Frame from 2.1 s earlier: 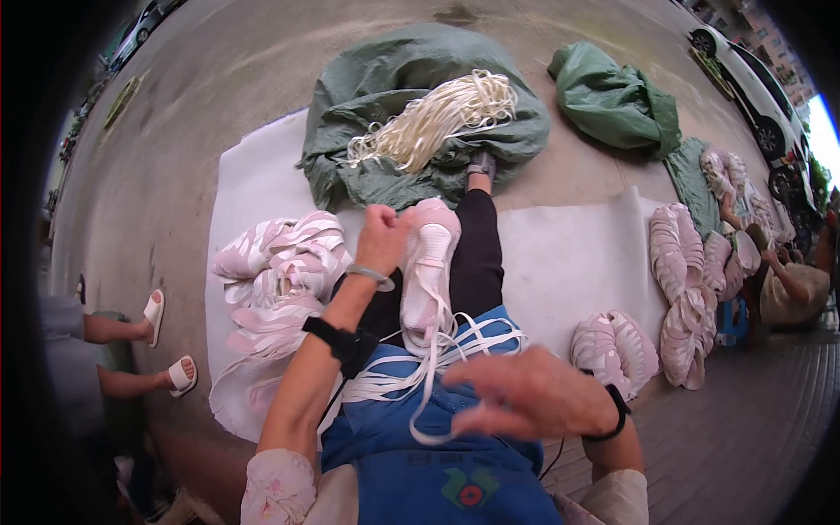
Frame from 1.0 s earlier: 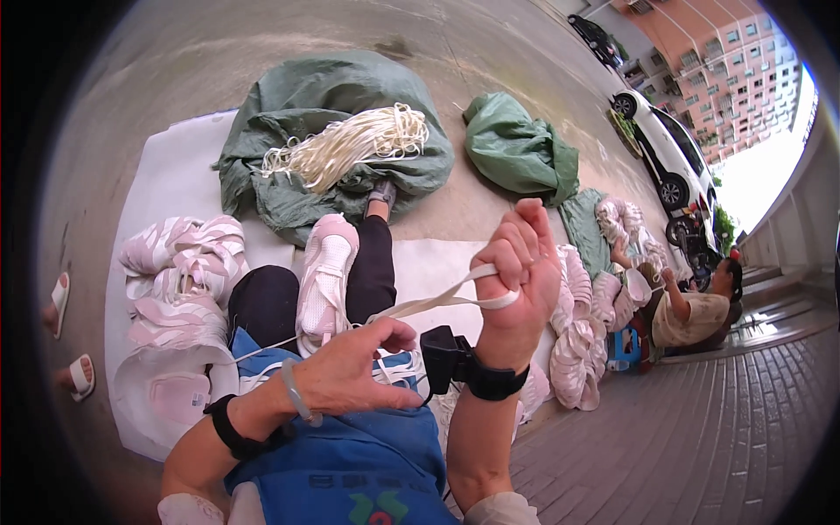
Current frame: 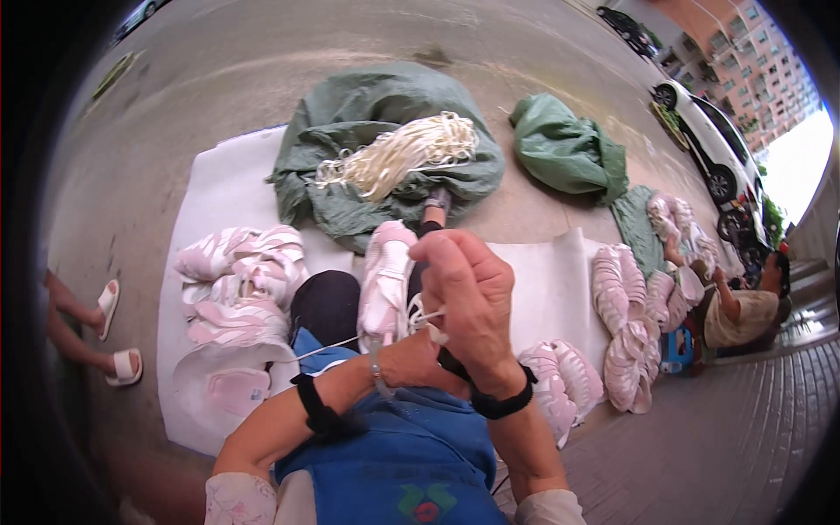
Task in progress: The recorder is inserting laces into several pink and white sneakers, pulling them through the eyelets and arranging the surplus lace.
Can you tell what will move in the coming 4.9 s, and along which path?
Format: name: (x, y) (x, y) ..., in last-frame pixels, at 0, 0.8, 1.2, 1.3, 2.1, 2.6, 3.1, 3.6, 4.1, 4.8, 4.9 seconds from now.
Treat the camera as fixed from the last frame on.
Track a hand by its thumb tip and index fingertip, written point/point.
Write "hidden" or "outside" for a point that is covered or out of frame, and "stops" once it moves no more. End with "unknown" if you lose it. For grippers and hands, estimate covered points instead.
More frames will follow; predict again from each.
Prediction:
white flat shoelace: (417, 315) (442, 317) (413, 319) (414, 319) (391, 308) (388, 308) (379, 315) (383, 323) (390, 327) (386, 304) (386, 303)
left hand: (464, 395)/(479, 362) (354, 342)/(362, 342) (266, 224)/(272, 233) (272, 225)/(277, 233) (366, 304)/(369, 289) (375, 299)/(379, 288) (371, 316)/(366, 300) (360, 332)/(362, 317) (366, 332)/(359, 315) (374, 340)/(371, 315) (373, 341)/(370, 318)
right hand: (438, 241)/(417, 251) (536, 262)/(509, 274) (431, 299)/(427, 306) (428, 298)/(425, 304) (394, 328)/(409, 315) (390, 332)/(404, 327) (395, 334)/(403, 328) (405, 331)/(412, 325) (425, 338)/(433, 342) (390, 335)/(396, 310) (390, 337)/(397, 310)

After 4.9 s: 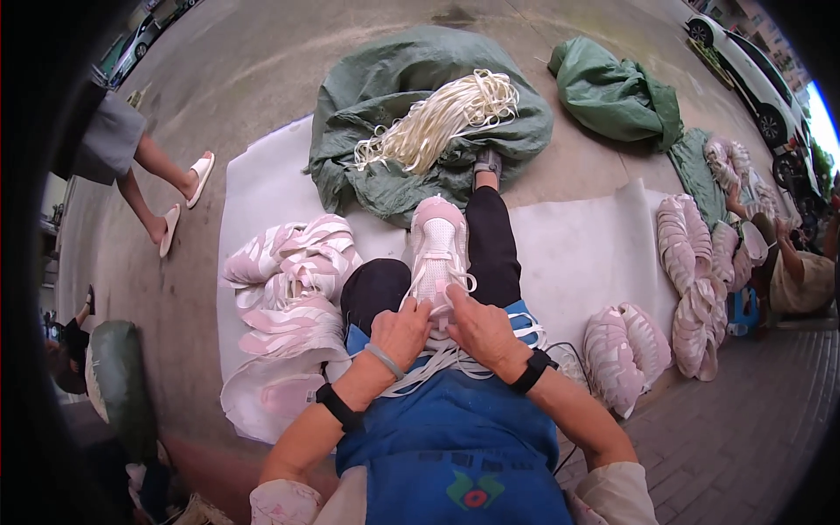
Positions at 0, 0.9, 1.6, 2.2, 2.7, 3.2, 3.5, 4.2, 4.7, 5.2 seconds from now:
white flat shoelace: (441, 286) (442, 298) (434, 293) (429, 291) (470, 263) (455, 342) (463, 495) hidden (476, 461) (438, 262)
left hand: (430, 327)/(426, 304) (435, 323)/(428, 295) (428, 315)/(419, 295) (369, 273)/(376, 279) (148, 265)/(168, 289) unknown
right hand: (448, 321)/(453, 293) (458, 310)/(465, 293) (445, 303)/(448, 280) (492, 312)/(494, 320) (631, 281)/(607, 286) (716, 280)/(747, 212) (787, 238)/(766, 225) unknown

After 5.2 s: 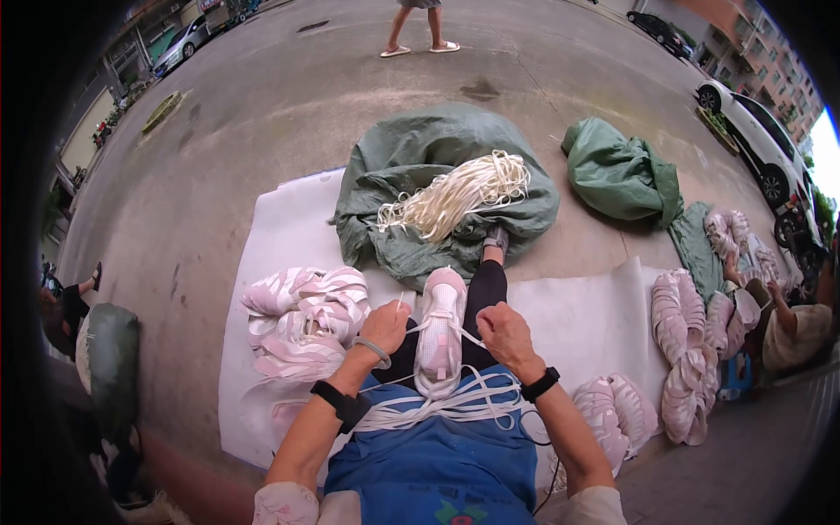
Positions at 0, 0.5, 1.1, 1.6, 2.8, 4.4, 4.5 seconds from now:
white flat shoelace: (444, 322) (445, 317) (442, 309) (444, 311) (439, 314) (448, 338) (448, 338)
left hand: (408, 310)/(403, 313) (435, 316)/(430, 312) (436, 319)/(435, 313) (437, 319)/(435, 312) (418, 316)/(410, 314) (443, 353)/(457, 354) (445, 357)/(458, 358)
right hand: (480, 320)/(482, 321) (453, 323)/(461, 325) (447, 317)/(451, 317) (452, 316)/(460, 318) (461, 335)/(471, 319) (460, 359)/(463, 344) (458, 361)/(460, 346)

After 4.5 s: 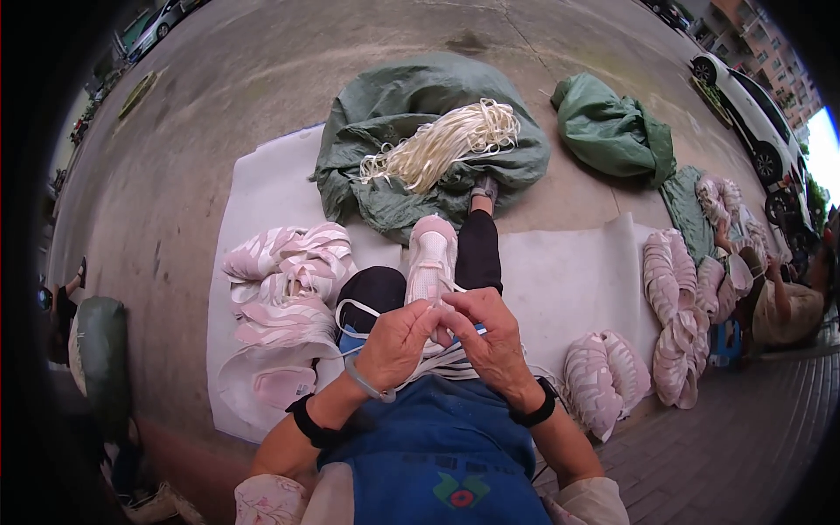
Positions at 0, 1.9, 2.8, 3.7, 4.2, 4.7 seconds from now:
white flat shoelace: (437, 291) (514, 362) (438, 341) (438, 296) (439, 297) (432, 316)
left hand: (435, 312)/(448, 313) (442, 283)/(457, 290) (414, 314)/(409, 305) (448, 323)/(442, 335) (452, 333)/(446, 342) (442, 352)/(436, 357)

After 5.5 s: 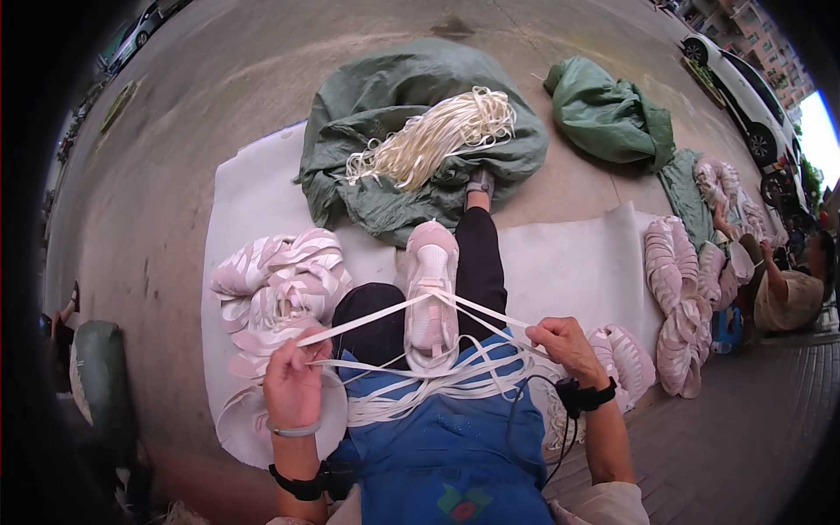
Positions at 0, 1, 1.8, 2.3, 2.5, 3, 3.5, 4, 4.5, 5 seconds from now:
small bunch of white laces: (436, 387) (436, 387) (436, 387) (436, 387) (436, 387) (436, 387) (419, 387) (425, 379) (428, 386) (432, 389)
left hand: (284, 346)/(292, 370) (375, 307)/(376, 295) (387, 303)/(382, 306) (389, 304)/(383, 311) (387, 302)/(382, 307) (382, 289)/(382, 286) (392, 306)/(390, 308) (398, 300)/(399, 301) stops
right hand: (531, 329)/(533, 347) (518, 350)/(512, 355) (556, 321)/(553, 312) (451, 310)/(450, 300) (457, 308)/(456, 303) (477, 330)/(471, 319) (430, 375)/(429, 368) (475, 344)/(473, 340) (490, 351)/(489, 343) (491, 379)/(490, 374)

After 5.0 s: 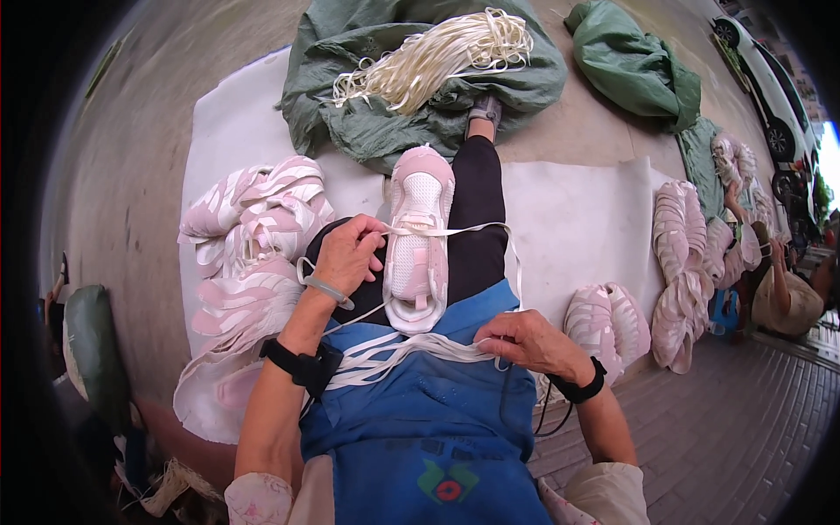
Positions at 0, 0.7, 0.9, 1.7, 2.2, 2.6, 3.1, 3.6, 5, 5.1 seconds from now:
white flat shoelace: (427, 231) (423, 231) (429, 229) (436, 231) (451, 230) (445, 232) (430, 233) (427, 232) stops
right hand: (488, 338)/(486, 331) (496, 309)/(491, 300) (502, 327)/(497, 318) (513, 334)/(510, 323) (577, 278)/(574, 278) (565, 248)/(553, 248) (505, 288)/(499, 272) (481, 301)/(482, 296) (460, 236)/(461, 234) (459, 237)/(461, 235)

